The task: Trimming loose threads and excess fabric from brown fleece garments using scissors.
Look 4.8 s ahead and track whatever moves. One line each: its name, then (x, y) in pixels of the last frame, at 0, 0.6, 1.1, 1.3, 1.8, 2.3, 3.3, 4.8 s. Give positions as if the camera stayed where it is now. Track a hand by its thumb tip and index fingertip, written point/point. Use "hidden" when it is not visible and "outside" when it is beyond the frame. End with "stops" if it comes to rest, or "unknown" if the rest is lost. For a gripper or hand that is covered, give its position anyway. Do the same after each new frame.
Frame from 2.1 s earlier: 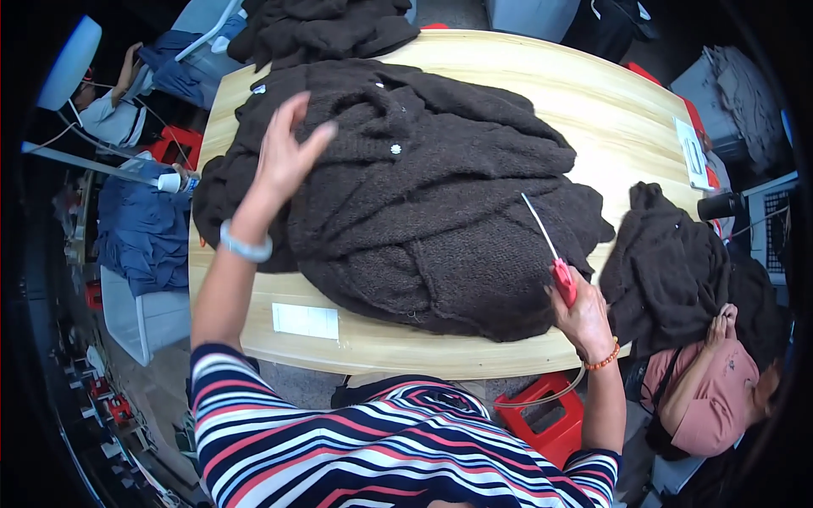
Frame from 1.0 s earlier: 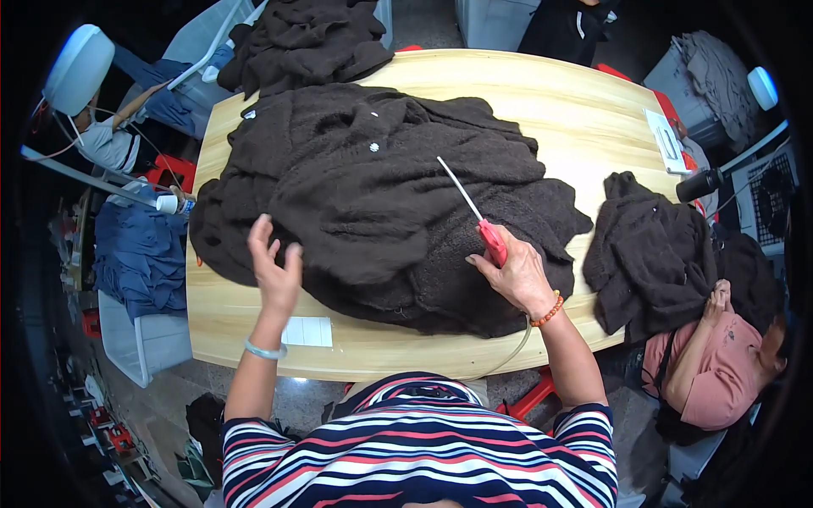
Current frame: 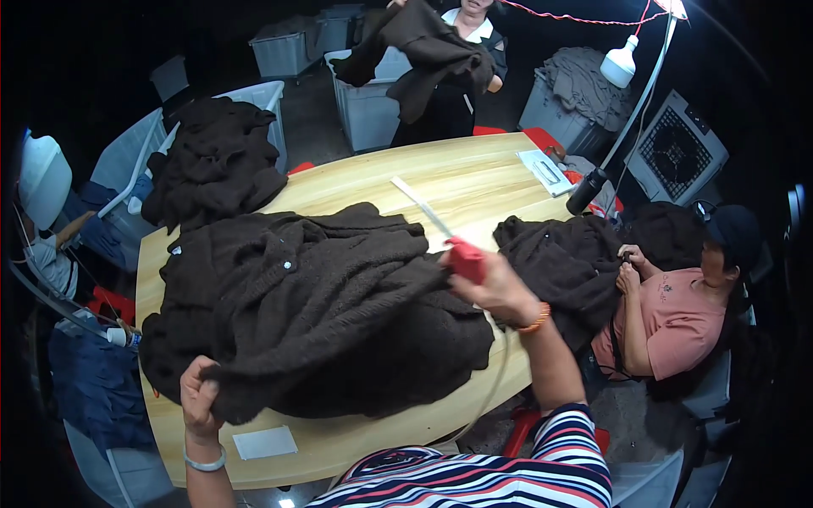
red air blow gun with metal nozzle: (464, 258) (439, 288) (417, 227) (402, 205) (445, 222) (412, 319) (402, 338) (379, 362)
left hand: (215, 379)/(220, 376) (270, 359)/(271, 358) (267, 357)/(267, 355) (268, 363)/(265, 361) (300, 313)/(297, 300) (339, 296)/(336, 297) (321, 309)/(320, 297) (308, 326)/(309, 326)
right hand: (451, 283)/(442, 263) (429, 309)/(433, 285) (412, 254)/(408, 241) (393, 232)/(400, 212) (430, 235)/(444, 229) (413, 331)/(418, 317) (401, 350)/(404, 338) (387, 368)/(395, 357)

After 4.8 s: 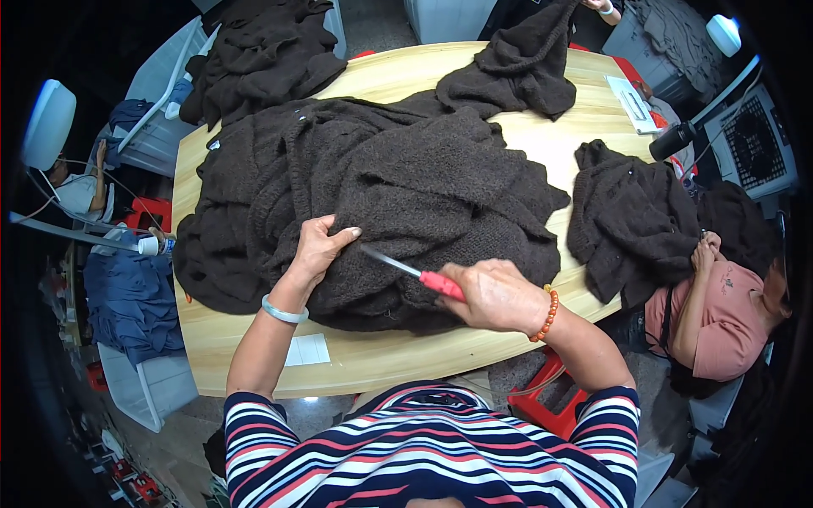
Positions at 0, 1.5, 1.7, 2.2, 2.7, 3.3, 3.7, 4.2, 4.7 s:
red air blow gun with metal nozzle: (438, 283) (424, 304) (415, 312) (410, 315) (415, 309) (453, 289) (433, 288) (614, 234) (686, 206)
brown fleece cardigan: (413, 203) (380, 207) (382, 206) (382, 205) (382, 200) (397, 197) (368, 189) (507, 209) (628, 204)
left hand: (359, 230)/(360, 229) (314, 258)/(316, 255) (309, 268)/(318, 261) (316, 269)/(322, 271) (322, 273)/(324, 282) (363, 204)/(362, 204) (286, 161)/(285, 158) (535, 311)/(570, 301) (657, 300)/(667, 280)
right hand: (447, 291)/(457, 279) (431, 316)/(431, 294) (426, 320)/(428, 299) (423, 322)/(426, 303) (426, 322)/(423, 302) (455, 302)/(451, 281) (441, 300)/(441, 280) (485, 228)/(475, 199) (682, 217)/(686, 215)

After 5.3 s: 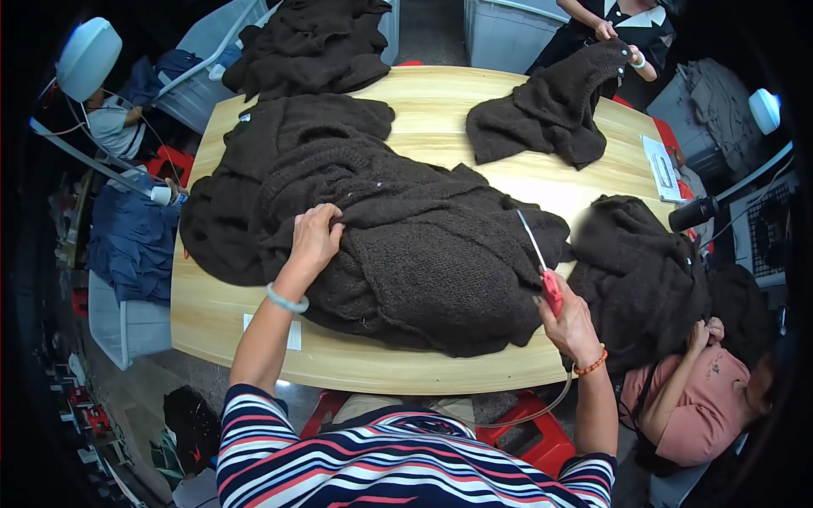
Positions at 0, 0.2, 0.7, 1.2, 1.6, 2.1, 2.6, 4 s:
red air blow gun with metal nozzle: (550, 287) (541, 282) (485, 289) (485, 309) (475, 299) (438, 282) (436, 314) (461, 316)
brown fleece cardigan: (413, 241) (398, 236) (374, 247) (395, 254) (407, 258) (395, 254) (399, 255) (421, 262)
left hand: (341, 226)/(337, 214) (351, 300)/(352, 285) (345, 337)/(347, 322) (346, 295)/(347, 287) (338, 208)/(333, 196) (348, 245)/(353, 239) (362, 268)/(366, 263) (407, 239)/(410, 239)
right hand: (543, 301)/(548, 272) (531, 297)/(535, 264) (474, 314)/(481, 267) (479, 325)/(482, 291) (469, 314)/(471, 281) (440, 298)/(436, 264) (440, 330)/(438, 303) (467, 327)/(470, 305)

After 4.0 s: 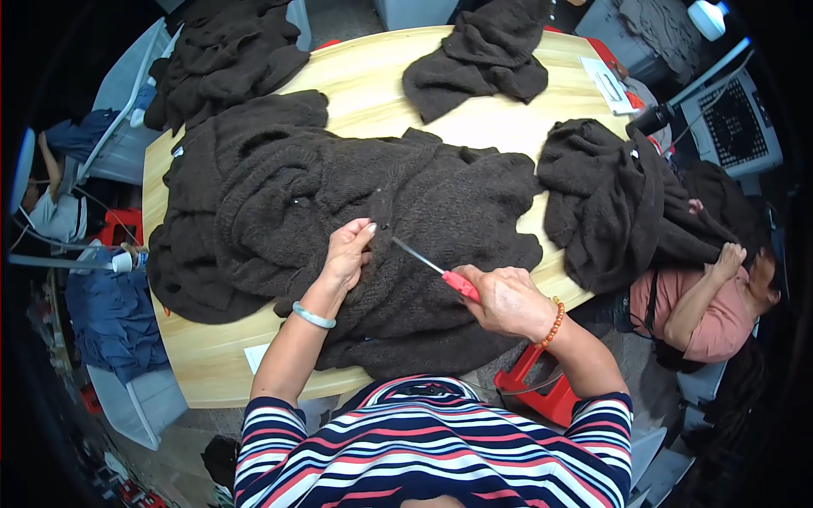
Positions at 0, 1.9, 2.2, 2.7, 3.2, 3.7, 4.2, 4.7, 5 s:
red air blow gun with metal nozzle: (459, 283) (483, 267) (467, 249) (455, 274) (472, 284) (425, 308) (378, 336) (446, 260) (480, 287)
brown fleece cardigan: (400, 241) (402, 241) (409, 237) (411, 239) (395, 249) (385, 255) (375, 257) (380, 255) (379, 251)
left hand: (378, 223)/(381, 222) (388, 178)/(388, 176) (395, 205)/(396, 206) (392, 205)/(389, 210) (354, 262)/(343, 243) (308, 250)/(307, 243) (291, 234)/(298, 227) (291, 207)/(270, 189) (334, 299)/(327, 272)
right hand: (468, 292)/(464, 269) (484, 284)/(481, 262) (472, 268)/(472, 247) (462, 293)/(464, 278) (472, 297)/(465, 273) (433, 320)/(422, 296) (396, 338)/(387, 319) (448, 275)/(437, 246) (475, 302)/(468, 274)

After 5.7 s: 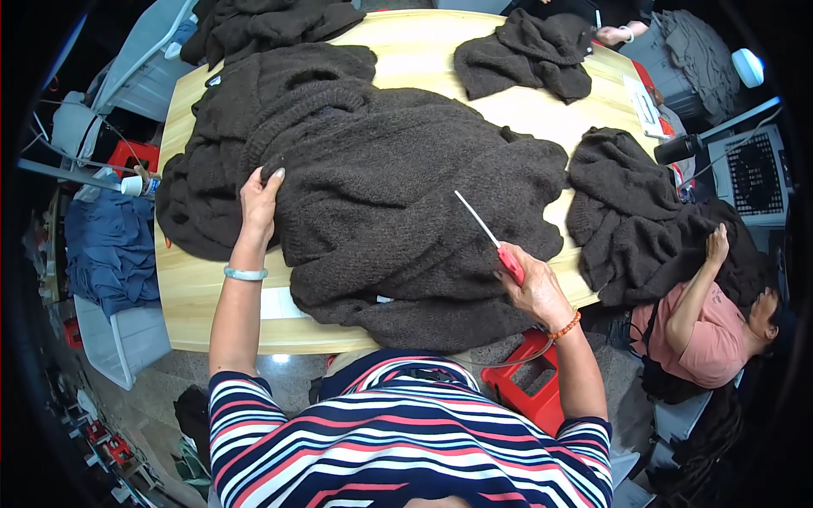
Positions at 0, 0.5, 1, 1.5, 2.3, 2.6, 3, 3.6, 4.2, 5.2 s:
red air blow gun with metal nozzle: (509, 260) (514, 258) (499, 271) (507, 276) (480, 308) (467, 315) (471, 306) (467, 314) (426, 328) (449, 326)
brown fleece cardigan: (413, 216) (425, 212) (426, 207) (426, 206) (429, 212) (429, 210) (425, 215) (422, 215) (426, 220) (424, 232)
left hand: (281, 169)/(283, 160) (399, 250)/(400, 229) (424, 191)/(430, 184) (427, 209)/(438, 198) (391, 268)/(398, 248) (383, 259)/(388, 251) (389, 242)/(394, 224) (343, 274)/(347, 251) (353, 249)/(349, 249) (367, 377)/(374, 371)
right hand: (502, 273)/(501, 244) (507, 268)/(509, 237) (500, 285)/(500, 260) (508, 290)/(507, 267) (485, 321)/(484, 296) (474, 328)/(475, 308) (477, 322)/(468, 293) (475, 326)/(465, 299) (448, 335)/(436, 312) (467, 328)/(454, 312)

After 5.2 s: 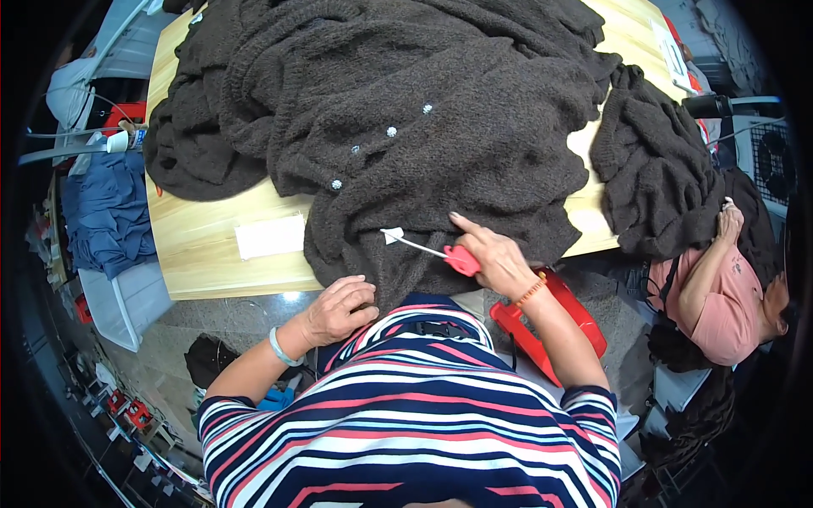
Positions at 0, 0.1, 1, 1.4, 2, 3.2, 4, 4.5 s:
red air blow gun with metal nozzle: (459, 259) (446, 253) (577, 211) (635, 72) (493, 237) (595, 113) (522, 125) (550, 138)
brown fleece cardigan: (432, 152) (435, 154) (441, 165) (451, 133) (433, 136) (456, 99) (465, 93) (448, 92)
left hand: (367, 317)/(374, 311) (360, 313)/(368, 309) (335, 212)/(343, 195) (360, 58)/(352, 34) (352, 218)/(350, 216) (362, 68)/(361, 63) (363, 43)/(375, 38) (354, 17)/(364, 20)
right hand: (479, 263)/(465, 244) (467, 258)/(456, 243) (567, 219)/(566, 205) (624, 86)/(631, 78) (495, 242)/(494, 226) (584, 120)/(593, 117) (509, 143)/(519, 133) (537, 144)/(543, 134)

